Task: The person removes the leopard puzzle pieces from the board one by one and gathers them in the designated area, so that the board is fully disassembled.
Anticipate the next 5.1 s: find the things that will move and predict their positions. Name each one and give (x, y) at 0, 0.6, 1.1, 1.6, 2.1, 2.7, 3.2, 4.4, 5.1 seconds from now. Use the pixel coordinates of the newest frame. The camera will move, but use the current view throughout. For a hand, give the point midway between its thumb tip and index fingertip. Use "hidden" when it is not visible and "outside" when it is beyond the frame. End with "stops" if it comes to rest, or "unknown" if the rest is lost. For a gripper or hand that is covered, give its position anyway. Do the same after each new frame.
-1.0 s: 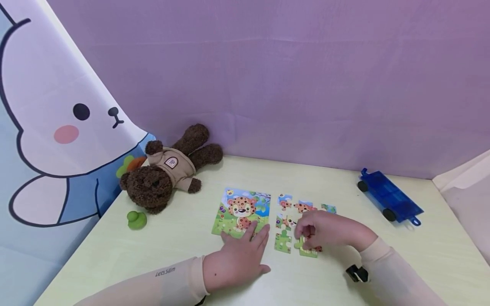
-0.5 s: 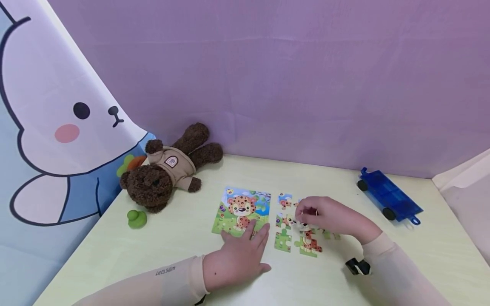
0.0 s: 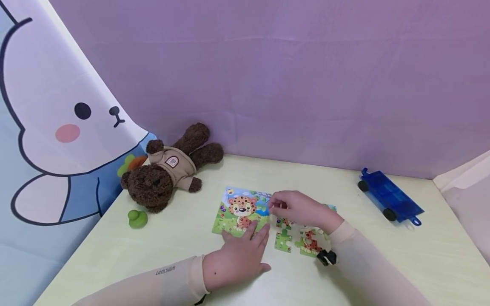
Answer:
green corner puzzle piece: (261, 226) (261, 227) (262, 229) (259, 231) (259, 231) (257, 228) (262, 221) (334, 241) (335, 252)
left hand: (269, 251) (269, 251) (271, 257) (266, 271) (262, 275) stops
right hand: (268, 212) (252, 219) (251, 221) (251, 223) (251, 223) (251, 224) (259, 212) (332, 233) (330, 248)

